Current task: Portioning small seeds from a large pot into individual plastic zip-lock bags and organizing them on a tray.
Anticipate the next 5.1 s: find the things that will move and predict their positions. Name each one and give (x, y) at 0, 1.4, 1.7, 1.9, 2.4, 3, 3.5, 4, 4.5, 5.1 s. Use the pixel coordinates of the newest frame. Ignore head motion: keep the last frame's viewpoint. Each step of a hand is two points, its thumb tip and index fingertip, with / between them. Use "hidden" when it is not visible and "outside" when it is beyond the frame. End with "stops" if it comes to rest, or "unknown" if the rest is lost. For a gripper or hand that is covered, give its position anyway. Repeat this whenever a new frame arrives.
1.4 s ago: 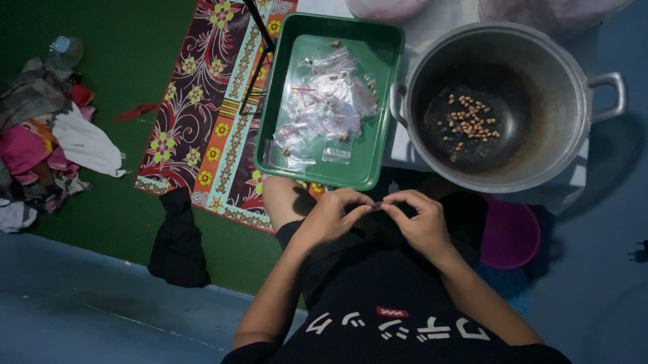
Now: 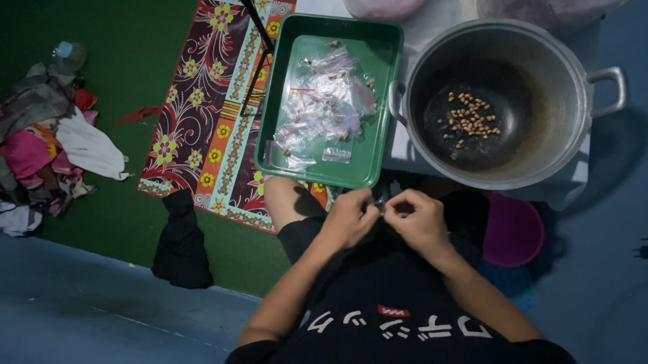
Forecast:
small clear zip-lock bag: (380, 205) (497, 113) (490, 119) (536, 37) hidden hidden hidden hidden hidden hidden
small clear zip-lock bag: (336, 155) (336, 155) (336, 155) (336, 155) (336, 155) (336, 155) (336, 155) (336, 155) (331, 150) (325, 144)
left hand: (375, 207)/(372, 210) (362, 207)/(359, 199) (358, 207)/(355, 201) (356, 204)/(354, 198) (343, 190)/(341, 181) (333, 155)/(328, 133) (330, 152)/(327, 136) (333, 145)/(325, 141) (330, 147)/(319, 116) (322, 143)/(326, 133)
right hand: (386, 207)/(388, 206) (527, 112)/(532, 99) (519, 110)/(520, 94) (586, 18)/(591, 5) outside (477, 244)/(461, 213) (475, 245)/(462, 217) (470, 237)/(458, 212) (465, 237)/(453, 211) (459, 235)/(445, 209)

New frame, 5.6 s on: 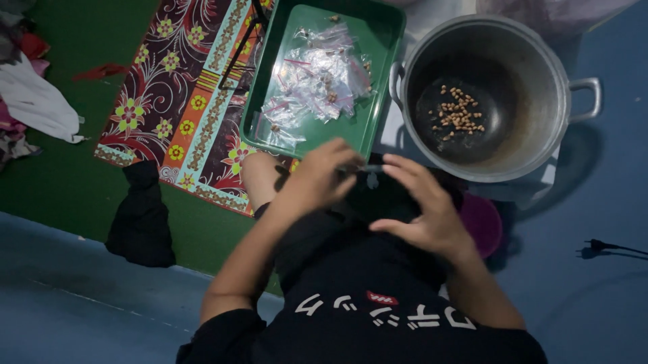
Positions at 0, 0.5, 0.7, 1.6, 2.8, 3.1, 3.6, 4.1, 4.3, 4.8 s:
small clear zip-lock bag: (364, 168) (373, 184) (376, 185) (375, 182) (380, 191) (378, 201) (379, 191) (374, 195) (374, 203) (423, 162)
left hand: (353, 180)/(358, 169) (369, 191)/(370, 184) (367, 187)/(367, 182) (357, 186)/(357, 179) (376, 215)/(372, 210) (371, 202)/(367, 207) (365, 202)/(363, 197) (360, 198)/(359, 193) (361, 204)/(359, 199) (353, 193)/(350, 182)
right hand: (371, 229)/(383, 167) (377, 195)/(376, 187) (379, 192)/(381, 186) (385, 194)/(384, 182) (375, 203)/(378, 198) (378, 202)/(382, 200) (390, 203)/(393, 174) (392, 201)/(388, 195) (390, 203)/(382, 166) (461, 160)/(464, 154)

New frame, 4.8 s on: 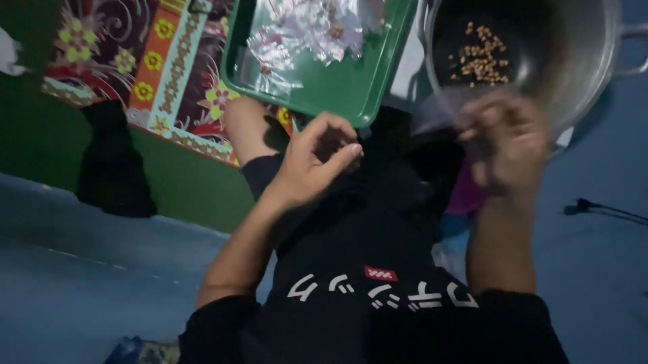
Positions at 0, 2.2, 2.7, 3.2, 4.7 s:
left hand: (358, 150)/(355, 137) (333, 89)/(330, 78) (335, 67)/(332, 50) (315, 65)/(312, 63) (385, 175)/(390, 155)
right hand: (485, 108)/(489, 100) (574, 237)/(564, 200) outside (482, 288)/(474, 279) (385, 181)/(385, 173)

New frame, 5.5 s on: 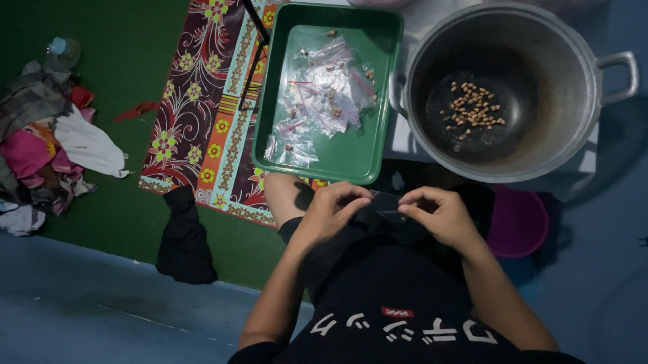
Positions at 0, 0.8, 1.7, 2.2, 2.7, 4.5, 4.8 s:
left hand: (368, 203)/(370, 199) (370, 202)/(372, 198) (382, 214)/(381, 209) (390, 227)/(388, 223) (384, 209)/(379, 211) (313, 161)/(307, 146) (228, 20)/outside

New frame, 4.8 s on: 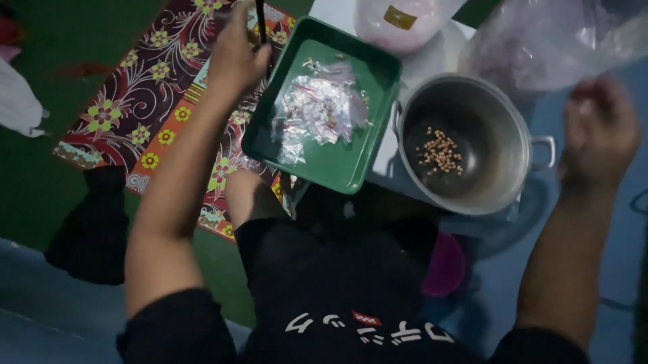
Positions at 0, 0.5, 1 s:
left hand: (264, 50)/(251, 10) outside (256, 12)/outside
right hand: (586, 105)/(596, 85) (419, 276)/(423, 262) (404, 256)/(410, 266)

